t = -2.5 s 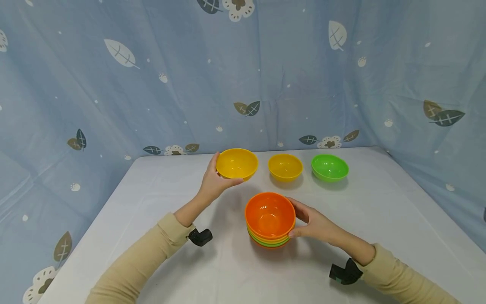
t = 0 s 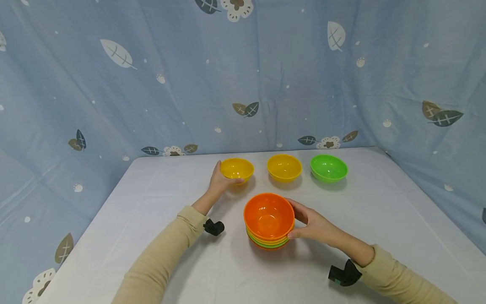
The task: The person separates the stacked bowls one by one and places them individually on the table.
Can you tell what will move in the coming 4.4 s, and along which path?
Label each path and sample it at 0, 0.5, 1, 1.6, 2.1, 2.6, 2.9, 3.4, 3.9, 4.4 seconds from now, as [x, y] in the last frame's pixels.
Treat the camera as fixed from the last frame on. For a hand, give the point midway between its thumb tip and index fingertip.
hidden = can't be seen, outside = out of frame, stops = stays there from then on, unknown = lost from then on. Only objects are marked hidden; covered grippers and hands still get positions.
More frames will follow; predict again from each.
left hand: [228, 170] [227, 172] [227, 171] [226, 170] [225, 170] [224, 171] [223, 173] [221, 179] [229, 189] [241, 201]

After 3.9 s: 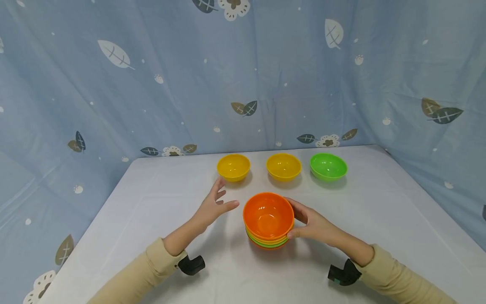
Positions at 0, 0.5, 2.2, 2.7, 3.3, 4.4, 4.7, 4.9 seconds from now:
orange plastic bowl: [268, 215] [268, 215] [268, 215] [268, 214] [266, 209] [245, 195] [237, 192] [232, 190]
left hand: [228, 189] [239, 200] [258, 215] [258, 212] [254, 206] [234, 194] [226, 192] [221, 190]

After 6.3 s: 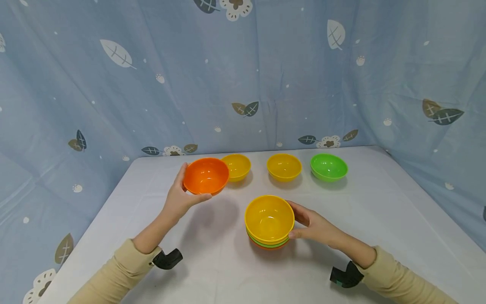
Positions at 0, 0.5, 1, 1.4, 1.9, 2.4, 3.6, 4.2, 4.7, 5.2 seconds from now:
orange plastic bowl: [206, 177] [200, 176] [196, 174] [192, 172] [189, 172] [187, 169] [187, 167] [187, 169] stops
left hand: [195, 178] [189, 176] [184, 175] [181, 173] [177, 172] [176, 170] [176, 167] unknown

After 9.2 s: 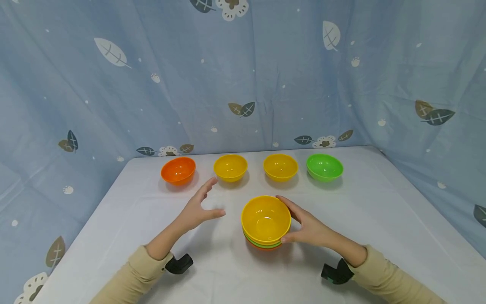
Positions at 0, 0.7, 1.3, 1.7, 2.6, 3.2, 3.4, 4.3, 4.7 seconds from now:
yellow plastic bowl: [266, 219] [266, 219] [266, 219] [266, 219] [268, 215] [276, 205] [279, 203] [293, 196] [299, 195]
left hand: [219, 195] [240, 211] [250, 220] stops
right hand: [276, 218] [274, 218] [272, 220] [272, 220] [276, 216] [284, 205] [287, 204] [302, 197] [309, 196]

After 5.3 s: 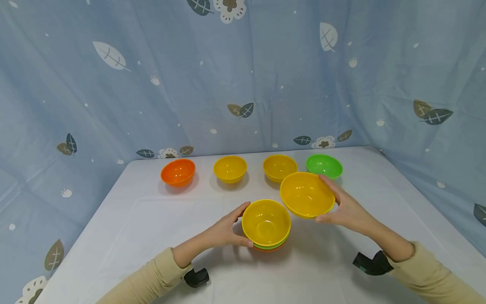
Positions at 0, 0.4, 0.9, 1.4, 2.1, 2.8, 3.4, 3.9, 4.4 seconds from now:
yellow plastic bowl: [308, 195] [313, 195] [319, 196] [324, 196] [330, 196] [334, 197] hidden hidden [337, 204]
right hand: [317, 196] [323, 196] [329, 197] [334, 197] [339, 197] [342, 198] unknown

